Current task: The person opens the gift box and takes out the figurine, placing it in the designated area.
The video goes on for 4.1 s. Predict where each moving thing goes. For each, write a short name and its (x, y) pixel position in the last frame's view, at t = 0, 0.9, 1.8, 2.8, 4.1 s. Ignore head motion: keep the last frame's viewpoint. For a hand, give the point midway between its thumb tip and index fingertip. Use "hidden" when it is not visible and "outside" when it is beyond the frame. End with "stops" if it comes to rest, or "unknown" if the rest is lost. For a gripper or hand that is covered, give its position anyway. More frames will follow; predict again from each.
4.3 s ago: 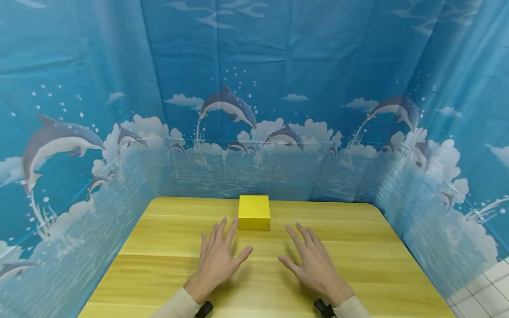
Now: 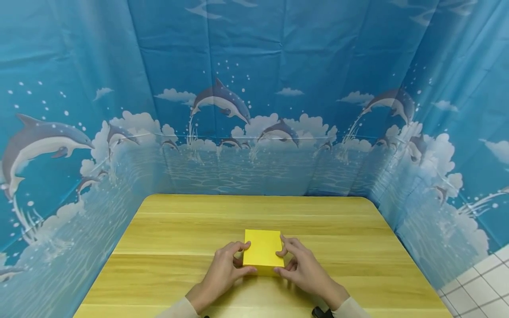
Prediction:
yellow gift box base: (264, 269) (269, 296) stops
yellow gift box lid: (263, 249) (267, 269) (269, 269) (268, 268) (267, 255)
left hand: (263, 258) (265, 281) (263, 270) (265, 269) (264, 257)
right hand: (281, 262) (289, 281) (289, 267) (286, 267) (286, 252)

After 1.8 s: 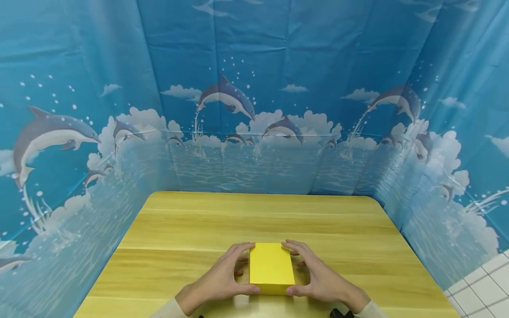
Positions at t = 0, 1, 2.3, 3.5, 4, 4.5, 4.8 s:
yellow gift box lid: (271, 264) (271, 263) (270, 250) (241, 228) (227, 225) (218, 221) (216, 225)
left hand: (266, 265) (268, 264) (267, 252) (234, 221) (222, 218) (214, 216) (214, 222)
right hand: (291, 263) (289, 263) (289, 247) (265, 222) (251, 220) (242, 223) (239, 229)

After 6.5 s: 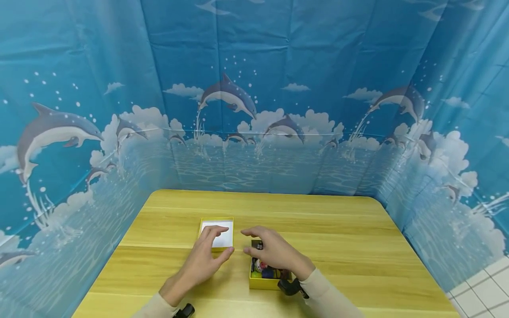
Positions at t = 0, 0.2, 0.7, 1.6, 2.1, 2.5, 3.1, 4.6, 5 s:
red and white figurine: (263, 264) (263, 264) (263, 264) (264, 264) (265, 264) (265, 263) (266, 259) (274, 245) (279, 239)
left hand: (239, 238) (249, 243) (270, 255) (272, 256) unknown
right hand: (249, 241) (256, 239) (270, 246) (273, 263) (272, 264) (272, 261) (271, 255) (282, 239) (286, 235)

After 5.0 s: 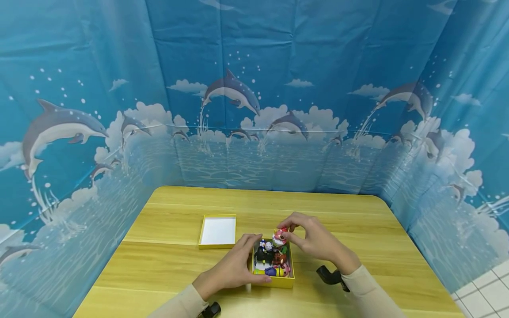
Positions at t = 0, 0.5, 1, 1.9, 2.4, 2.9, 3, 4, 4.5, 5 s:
red and white figurine: (281, 236) (285, 232) (292, 229) (301, 228) stops
right hand: (288, 233) (293, 229) (299, 225) (308, 224) (308, 226) (308, 227) (308, 227) (302, 226) (294, 236) (288, 250)

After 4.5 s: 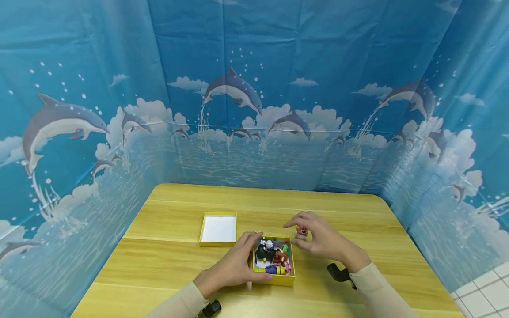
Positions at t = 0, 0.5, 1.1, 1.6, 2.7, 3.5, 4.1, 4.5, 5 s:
red-brown and green figurine: (281, 256) (281, 256) (281, 256) (281, 256) (280, 254) (279, 251) (279, 250) (280, 247) (281, 245)
right hand: (295, 234) (288, 249) (285, 258) (285, 259) (284, 258) (281, 252) (283, 252) (284, 252) (285, 248)

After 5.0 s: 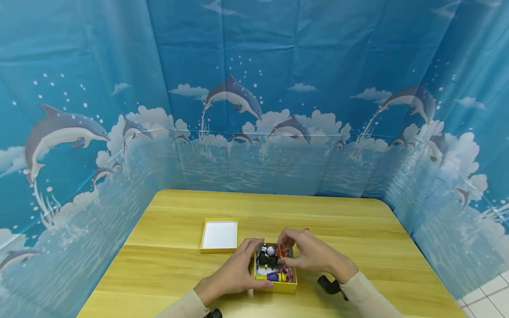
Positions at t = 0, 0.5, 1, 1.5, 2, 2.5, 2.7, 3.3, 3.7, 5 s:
red-brown and green figurine: (282, 252) (286, 246) (295, 240) (305, 238) (321, 238) stops
right hand: (286, 254) (289, 249) (298, 243) (308, 239) (323, 239) (325, 237) (325, 237) (324, 239) (323, 239) (325, 234)

